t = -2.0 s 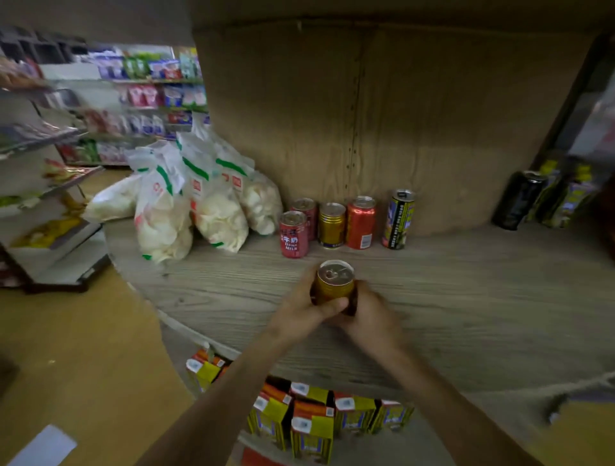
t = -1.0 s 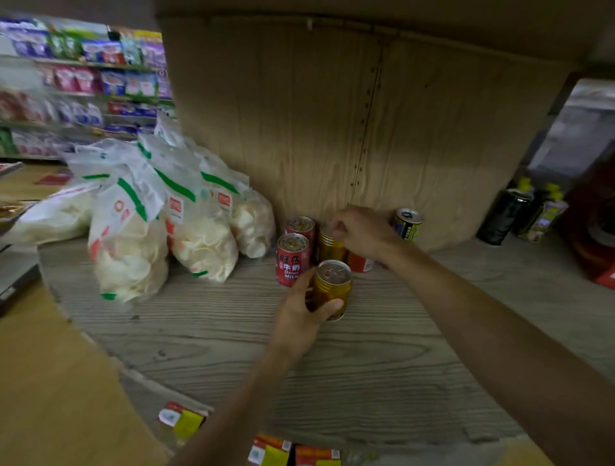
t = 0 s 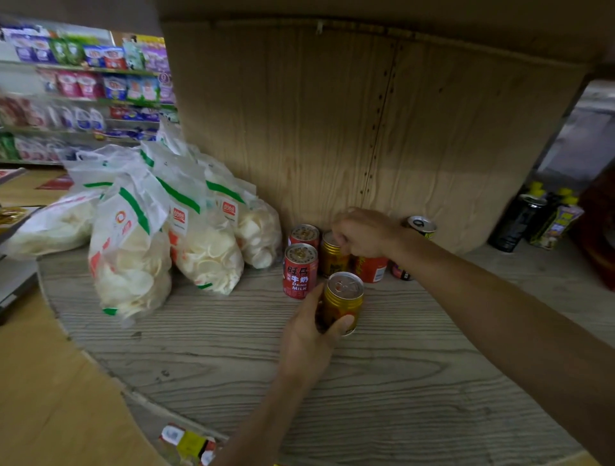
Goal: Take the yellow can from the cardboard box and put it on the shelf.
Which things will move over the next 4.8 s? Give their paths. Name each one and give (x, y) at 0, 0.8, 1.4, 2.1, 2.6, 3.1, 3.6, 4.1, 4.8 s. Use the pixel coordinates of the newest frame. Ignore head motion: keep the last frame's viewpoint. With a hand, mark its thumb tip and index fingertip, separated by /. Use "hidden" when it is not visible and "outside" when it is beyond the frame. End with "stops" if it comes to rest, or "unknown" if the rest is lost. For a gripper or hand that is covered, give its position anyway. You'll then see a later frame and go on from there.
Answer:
yellow can: (342, 302) (343, 293) (342, 282) (340, 277) stops
left hand: (351, 316)/(326, 279) (350, 302)/(326, 275) (321, 293)/(315, 287) (323, 253)/(303, 224) (319, 253)/(308, 230) (317, 252)/(304, 229) (319, 252)/(303, 229) (321, 259)/(303, 231) (339, 318)/(308, 263)
right hand: (345, 247)/(343, 245) (367, 241)/(349, 238) (335, 309)/(353, 281) (332, 301)/(354, 274) (334, 297)/(355, 276) (334, 297)/(357, 276) (330, 296)/(354, 277) (330, 297)/(353, 273) (358, 325)/(366, 299)

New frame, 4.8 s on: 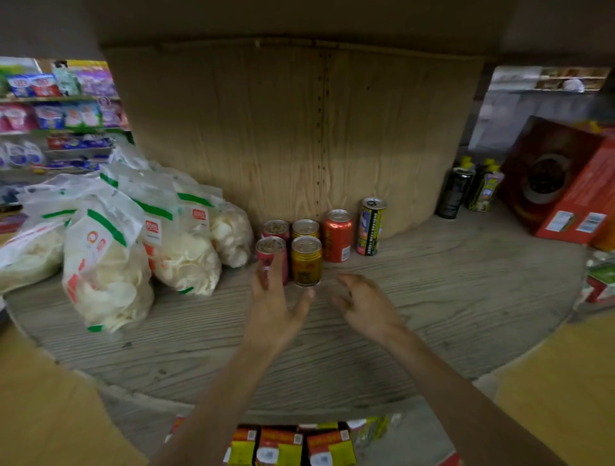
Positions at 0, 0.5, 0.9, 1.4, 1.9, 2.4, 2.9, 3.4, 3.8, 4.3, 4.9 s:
left hand: (313, 290)/(279, 249) (498, 377)/(468, 339) outside outside outside outside outside outside outside outside outside
right hand: (332, 296)/(336, 274) (497, 387)/(484, 363) outside outside outside outside outside outside outside outside outside

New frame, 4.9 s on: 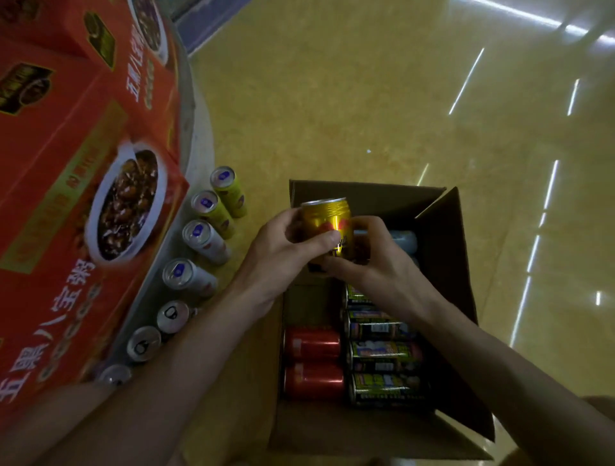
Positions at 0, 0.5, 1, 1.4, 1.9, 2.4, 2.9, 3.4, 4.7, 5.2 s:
yellow can: (328, 232) (303, 288) hidden hidden hidden hidden hidden hidden hidden hidden
left hand: (339, 236)/(322, 211) (303, 273)/(301, 256) unknown
right hand: (325, 257)/(344, 221) (292, 326)/(314, 273) unknown

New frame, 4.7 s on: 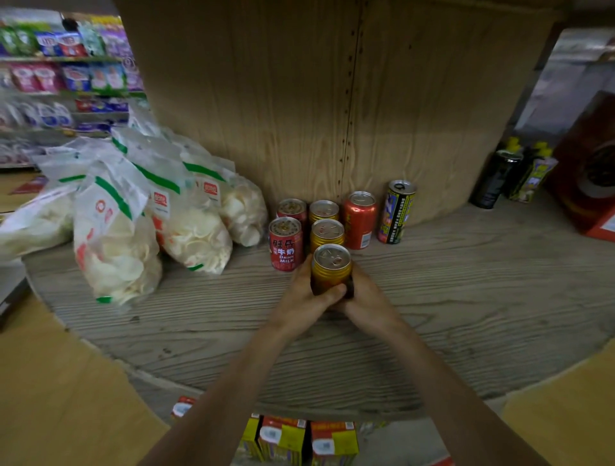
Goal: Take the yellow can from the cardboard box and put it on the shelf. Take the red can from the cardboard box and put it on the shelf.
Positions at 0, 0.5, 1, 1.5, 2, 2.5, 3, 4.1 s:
left hand: (350, 287)/(331, 251) (341, 294)/(326, 254) (335, 292)/(322, 252) (336, 314)/(321, 275) (505, 418)/(479, 369) outside outside outside
right hand: (321, 300)/(329, 260) (324, 298)/(334, 262) (329, 296)/(335, 262) (338, 312)/(342, 276) (486, 427)/(478, 391) outside outside outside

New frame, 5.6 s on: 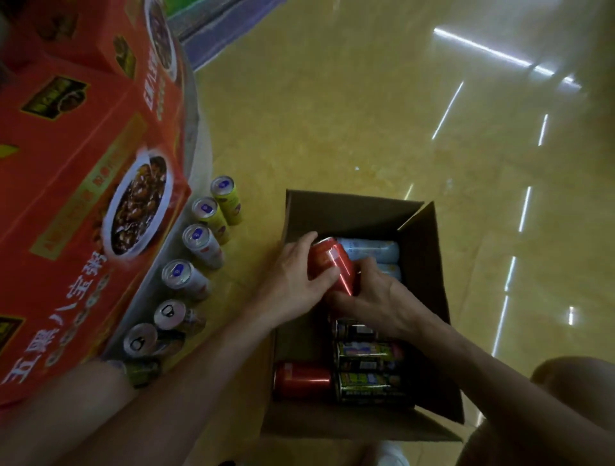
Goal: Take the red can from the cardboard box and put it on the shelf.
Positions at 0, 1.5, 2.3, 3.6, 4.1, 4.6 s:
red can: (332, 266) (329, 236) (352, 277) hidden hidden hidden
left hand: (338, 265)/(316, 227) (352, 236)/(321, 204) (410, 237)/(330, 217) unknown
right hand: (328, 292)/(347, 269) (327, 255)/(331, 223) (349, 297)/(347, 256) unknown

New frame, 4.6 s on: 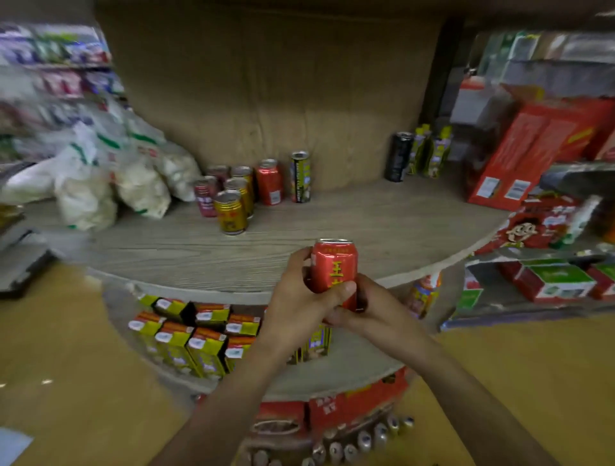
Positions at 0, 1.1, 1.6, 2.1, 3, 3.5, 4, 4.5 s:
red can: (334, 274) (264, 227) (261, 220) (261, 216) (261, 216) stops
left hand: (354, 287)/(325, 250) (273, 244)/(258, 209) (271, 235)/(254, 203) (272, 232)/(254, 197) (273, 232)/(255, 197) (274, 227)/(255, 193) stops
right hand: (327, 310)/(329, 284) (255, 258)/(263, 232) (274, 201)/(267, 194) (256, 168)/(258, 166) (263, 166)/(262, 165) (268, 166)/(266, 167) (259, 169)/(261, 162) (267, 171)/(259, 160)

